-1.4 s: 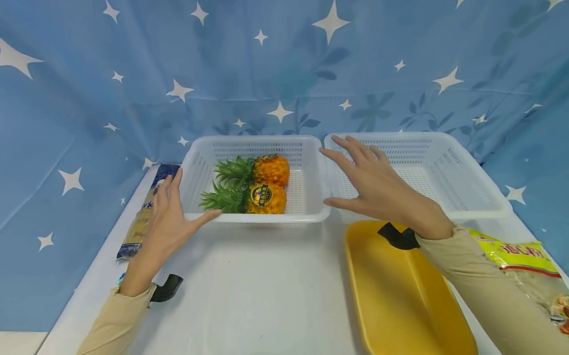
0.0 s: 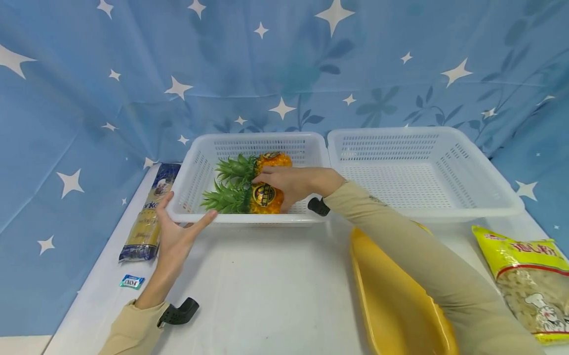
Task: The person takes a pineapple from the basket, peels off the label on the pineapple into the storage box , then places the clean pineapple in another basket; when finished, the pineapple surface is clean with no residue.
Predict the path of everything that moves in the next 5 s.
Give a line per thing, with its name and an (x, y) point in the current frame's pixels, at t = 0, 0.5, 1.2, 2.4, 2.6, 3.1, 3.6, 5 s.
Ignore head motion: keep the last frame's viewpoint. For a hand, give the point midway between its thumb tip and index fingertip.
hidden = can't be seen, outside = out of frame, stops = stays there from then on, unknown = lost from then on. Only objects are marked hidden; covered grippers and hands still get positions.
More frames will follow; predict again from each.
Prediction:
yellow-orange pineapple: (252, 199) (251, 199) (251, 199) (268, 185) (268, 184) (272, 240) (292, 263) (294, 260)
round black and gold label: (263, 194) (263, 194) (263, 194) (282, 174) (284, 177) (291, 231) (312, 257) (314, 253)
left hand: (195, 203) (195, 202) (195, 202) (194, 201) (195, 202) (193, 203) (194, 201) (228, 228)
right hand: (269, 198) (265, 199) (267, 200) (286, 182) (289, 184) (297, 239) (317, 264) (316, 260)

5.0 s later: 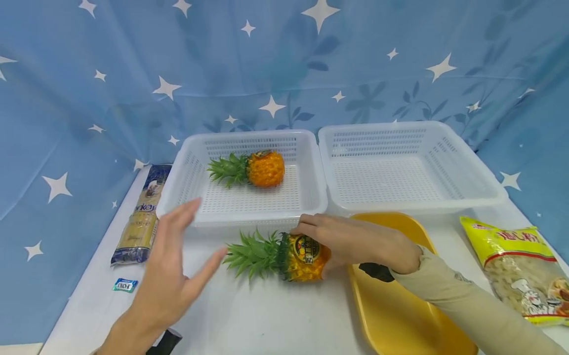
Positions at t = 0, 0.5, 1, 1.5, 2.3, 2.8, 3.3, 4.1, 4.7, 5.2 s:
round black and gold label: (307, 248) (307, 252) (304, 252) (302, 249) (305, 254) (315, 262) (318, 267) (377, 267) (368, 271) (365, 272)
left hand: (219, 226) (281, 258) stops
right hand: (309, 255) (308, 258) (307, 258) (304, 251) (301, 257) (313, 261) (323, 265) (376, 263) (363, 265) (366, 276)

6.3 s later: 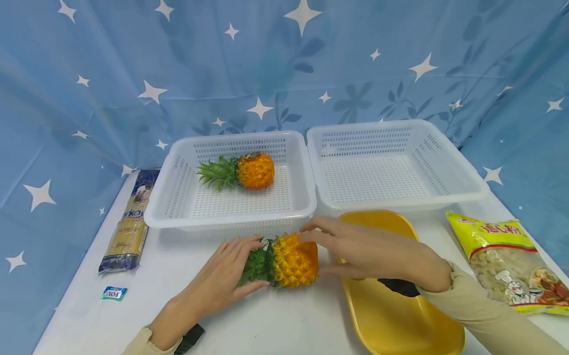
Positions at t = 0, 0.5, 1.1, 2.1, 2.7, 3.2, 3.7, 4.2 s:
yellow-orange pineapple: (275, 261) (275, 266) (276, 265) (350, 229) (398, 159) (413, 164) (409, 179) (410, 180)
left hand: (270, 265) (270, 269) (270, 268) (270, 251) (345, 227) (345, 199) (345, 189) (346, 191)
right hand: (316, 259) (296, 267) (293, 268) (376, 232) (428, 169) (439, 170) (432, 182) (428, 180)

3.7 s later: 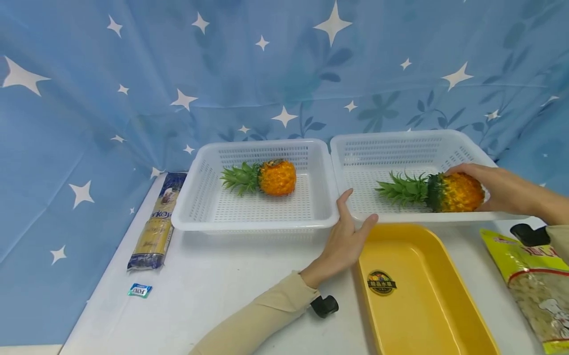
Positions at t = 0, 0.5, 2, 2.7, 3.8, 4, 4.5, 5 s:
left hand: (369, 200) (371, 201) (371, 202) (343, 243) (200, 208) stops
right hand: (463, 195) (459, 194) (452, 181) (402, 219) (293, 165) (290, 160) (282, 164) (280, 171)

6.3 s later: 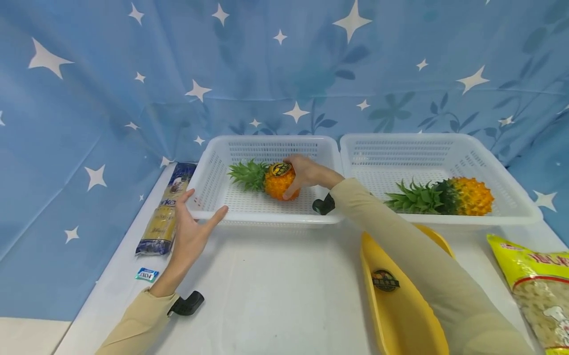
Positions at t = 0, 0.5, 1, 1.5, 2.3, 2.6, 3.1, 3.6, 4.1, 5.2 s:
orange pineapple: (269, 179) (268, 181) (264, 169) (255, 156) (279, 241) (292, 261) (299, 271) (300, 265) stops
round black and gold label: (280, 170) (280, 171) (278, 160) (281, 151) (310, 240) (322, 261) (322, 269) (319, 260) stops
left hand: (211, 199) (211, 199) (211, 199) (211, 198) (210, 199) (210, 199) (210, 199) (210, 199) (210, 199) (250, 218)
right hand: (287, 178) (287, 182) (284, 171) (283, 163) (309, 244) (321, 265) (324, 276) (324, 268) stops

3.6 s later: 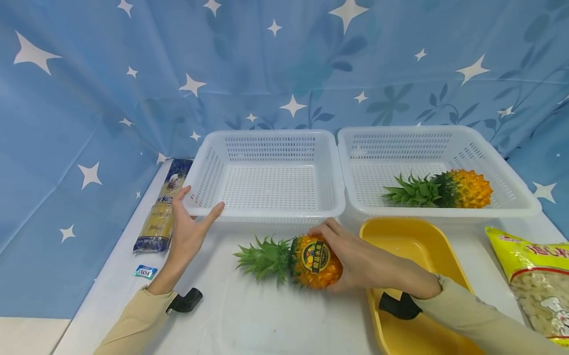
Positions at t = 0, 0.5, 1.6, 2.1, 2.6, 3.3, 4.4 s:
left hand: (206, 196) (206, 195) (245, 215) (291, 266) (289, 264) (288, 258) (289, 258)
right hand: (321, 264) (321, 262) (322, 264) (322, 264) (321, 263) (320, 249) (306, 256)

